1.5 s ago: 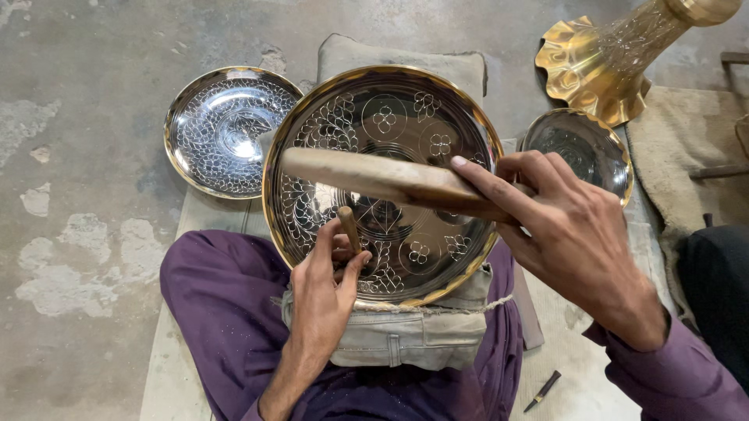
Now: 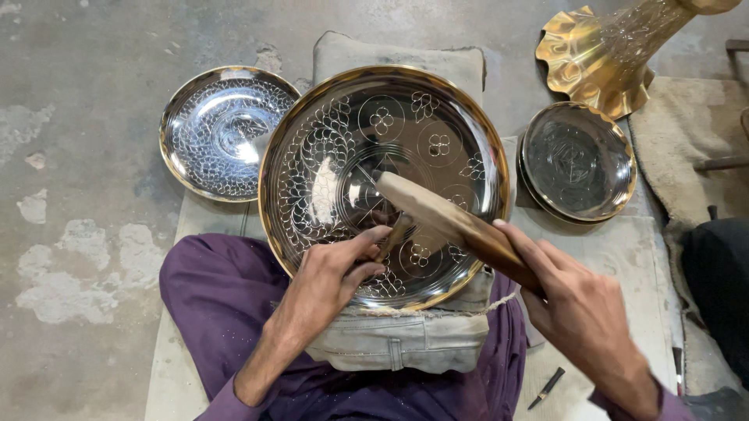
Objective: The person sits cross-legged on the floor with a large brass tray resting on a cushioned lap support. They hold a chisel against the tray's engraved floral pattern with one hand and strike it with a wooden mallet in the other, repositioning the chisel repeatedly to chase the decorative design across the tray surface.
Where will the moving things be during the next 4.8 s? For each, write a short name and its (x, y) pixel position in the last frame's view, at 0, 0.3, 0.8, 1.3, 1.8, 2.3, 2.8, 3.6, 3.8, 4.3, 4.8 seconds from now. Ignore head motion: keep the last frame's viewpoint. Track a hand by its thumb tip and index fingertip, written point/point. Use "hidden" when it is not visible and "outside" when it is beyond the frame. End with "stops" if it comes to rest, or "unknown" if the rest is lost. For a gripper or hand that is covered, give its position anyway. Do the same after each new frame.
small engraving chisel: (392, 239) (404, 247) (411, 260) (415, 271) (413, 283) (411, 241) (423, 268) (399, 236) (387, 230) (365, 232) (349, 232)
long wooden mallet stick: (463, 230) (511, 256) (553, 306) (527, 347) (470, 350) (520, 318) (540, 318) (472, 240) (455, 217) (418, 202) (392, 176)
left hand: (380, 270)/(389, 228) (381, 277)/(401, 233) (381, 282)/(409, 246) (383, 285)/(418, 258) (374, 283)/(410, 274) (384, 267)/(409, 229) (388, 278)/(424, 255) (376, 263)/(394, 225) (376, 257)/(382, 218) (366, 254)/(358, 216) (362, 253)/(343, 224)
right hand: (525, 289)/(514, 232) (514, 317)/(537, 263) (503, 346)/(535, 320) (468, 374)/(509, 338) (456, 391)/(488, 357) (483, 384)/(521, 348) (478, 367)/(523, 339) (517, 311)/(522, 245) (519, 280)/(501, 213) (505, 241)/(462, 180) (485, 212)/(458, 162)

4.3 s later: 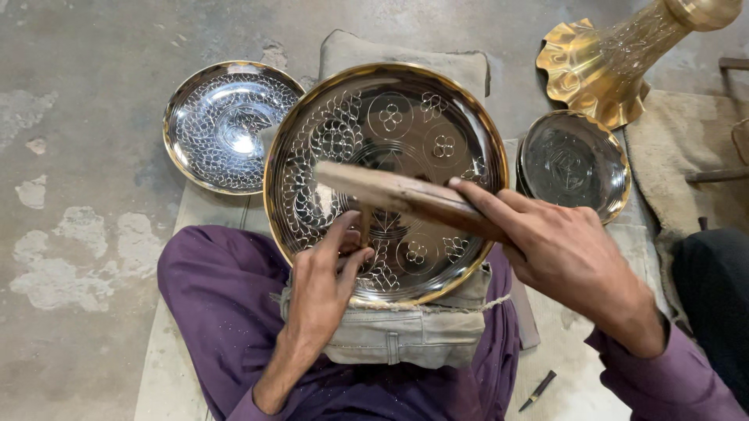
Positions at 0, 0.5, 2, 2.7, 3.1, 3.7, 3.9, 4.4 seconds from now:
small engraving chisel: (365, 228) (350, 227) (394, 231) (405, 245) (409, 251) (397, 219) (409, 229) (422, 251)
long wooden mallet stick: (419, 200) (396, 173) (458, 215) (483, 247) (555, 262) (603, 349) (587, 330) (503, 266)
left hand: (365, 250)/(359, 212) (362, 249)/(344, 219) (381, 259)/(391, 219) (385, 271)/(407, 228) (379, 275)/(410, 239) (383, 246)/(398, 208) (386, 255)/(414, 219) (388, 262)/(424, 242)
right hand: (503, 242)/(463, 180) (485, 211)/(461, 161) (522, 260)/(511, 213) (510, 306)/(516, 262) (510, 310)/(523, 284) (518, 337)/(539, 332) (483, 329)/(494, 327) (501, 320)/(518, 288)

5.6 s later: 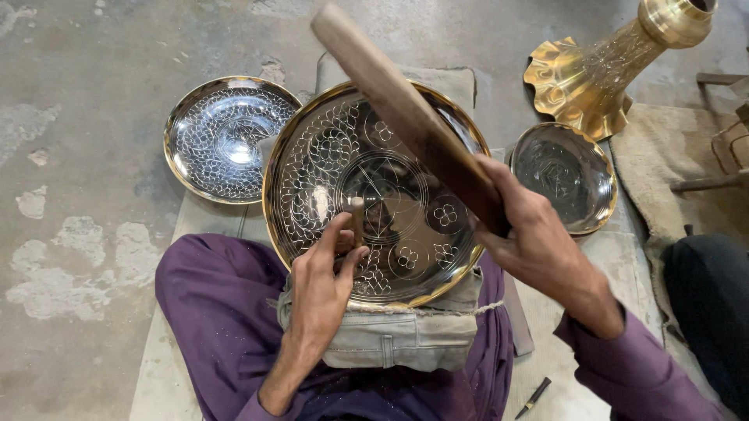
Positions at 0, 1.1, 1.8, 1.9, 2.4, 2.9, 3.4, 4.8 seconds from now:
small engraving chisel: (357, 223) (343, 229) (360, 229) (360, 224) (382, 226) (393, 235) (401, 240) (407, 240)
long wooden mallet stick: (415, 122) (351, 183) (389, 193) (385, 161) (444, 165) (493, 174) (523, 196) (473, 246)
left hand: (362, 250)/(354, 215) (362, 247)/(343, 223) (367, 250)/(350, 214) (367, 249)/(356, 214) (372, 257)/(378, 221) (379, 264)/(393, 222) (380, 270)/(402, 230) (376, 256)/(410, 234)
right hand: (468, 216)/(465, 149) (460, 189)/(418, 151) (485, 203)/(448, 176) (487, 203)/(456, 145) (493, 229)/(496, 179) (496, 252)/(507, 212) (494, 272)/(508, 242) (506, 286)/(517, 266)

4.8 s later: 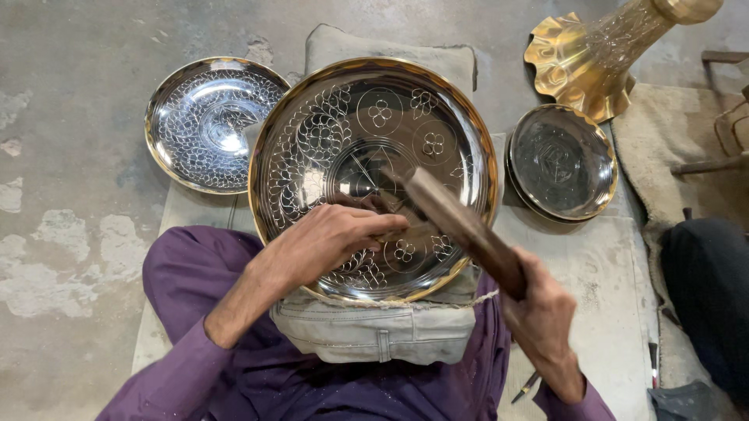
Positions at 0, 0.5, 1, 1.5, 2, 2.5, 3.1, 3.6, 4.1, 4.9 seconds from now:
small engraving chisel: (404, 229) (375, 208) (342, 221) (339, 216) (344, 222) (355, 211) (366, 210) (377, 213) (383, 221) (416, 240)
long wooden mallet stick: (470, 234) (440, 182) (366, 185) (359, 171) (368, 187) (382, 171) (395, 151) (421, 157) (454, 196) (531, 257)
left hand: (371, 246)/(407, 224) (365, 232)/(370, 196) (355, 234)/(333, 205) (361, 233)/(340, 215) (361, 238)/(336, 209) (368, 236)/(353, 200) (367, 238)/(361, 199) (370, 244)/(372, 203) (372, 240)/(380, 206) (382, 253)/(419, 231)
right hand: (504, 273)/(515, 253) (510, 227)/(504, 186) (470, 177)/(423, 152) (473, 182)/(434, 142) (468, 180)/(436, 151) (472, 184)/(459, 165) (488, 187)/(475, 145) (494, 204)/(489, 175) (519, 242)/(512, 208) (498, 282)/(509, 265)

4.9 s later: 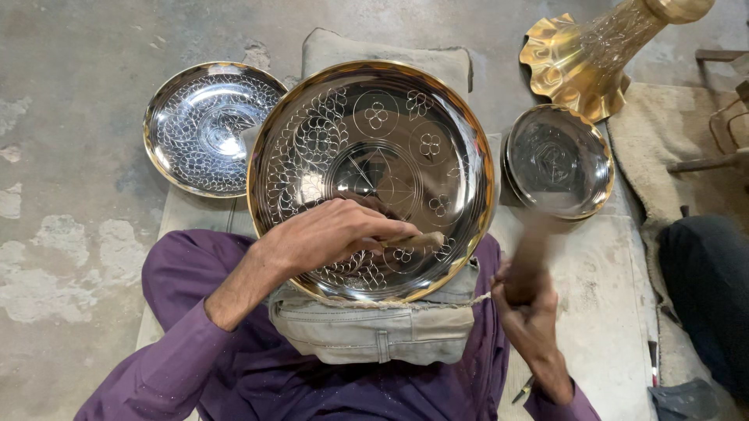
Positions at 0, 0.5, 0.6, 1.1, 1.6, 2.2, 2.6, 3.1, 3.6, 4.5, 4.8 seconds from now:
small engraving chisel: (414, 241) (412, 227) (413, 233) (414, 238) (395, 209) (337, 208) (324, 213) (326, 214) (327, 216) (345, 207) (346, 207)
long wooden mallet stick: (529, 257) (499, 245) (494, 246) (535, 266) (501, 223) (387, 165) (302, 136) (341, 155) (308, 164) (404, 162) (407, 163)
left hand: (380, 255)/(416, 232) (378, 245)/(414, 219) (378, 250)/(413, 226) (381, 242)/(411, 224) (371, 233)/(387, 195) (351, 229)/(334, 197) (351, 229)/(323, 212) (352, 227)/(325, 210) (355, 227)/(331, 218) (359, 230)/(342, 199) (356, 231)/(341, 198)
right hand: (496, 283)/(507, 265) (509, 288)/(525, 263) (508, 287)/(521, 263) (498, 284)/(511, 262) (501, 258)/(506, 221) (472, 171)/(440, 138) (429, 170)/(400, 114) (428, 175)/(389, 120) (415, 163)/(377, 120) (455, 165)/(419, 139) (451, 167)/(420, 136)

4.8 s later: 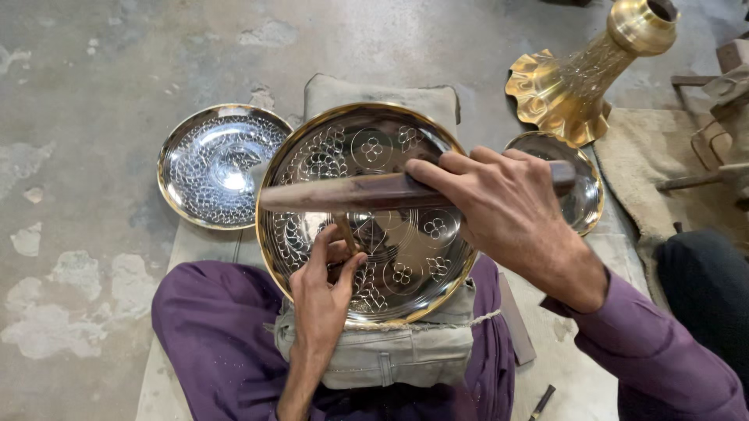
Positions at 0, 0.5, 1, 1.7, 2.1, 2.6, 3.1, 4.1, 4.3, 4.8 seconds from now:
small engraving chisel: (348, 234) (360, 231) (350, 218) (356, 220) (372, 221) (398, 235) (373, 225) (407, 274) (408, 270) (397, 248)
long wooden mallet stick: (404, 191) (405, 186) (423, 170) (391, 161) (441, 196) (466, 215) (437, 207) (501, 328) (485, 331) (489, 313)
left hand: (358, 257)/(343, 226) (361, 258)/(359, 227) (361, 244)/(349, 210) (363, 246)/(352, 210) (368, 246)/(371, 212) (378, 260)/(402, 221) (366, 247)/(371, 213) (376, 279)/(414, 264) (379, 276)/(416, 259) (374, 273)/(400, 240)
right hand: (445, 193)/(415, 165) (465, 207)/(433, 166) (466, 216)/(464, 165) (459, 209)/(432, 145) (503, 222)/(468, 176) (491, 266)/(491, 211) (494, 234)/(467, 192) (458, 390)/(506, 347) (456, 389)/(500, 347) (473, 380)/(508, 329)

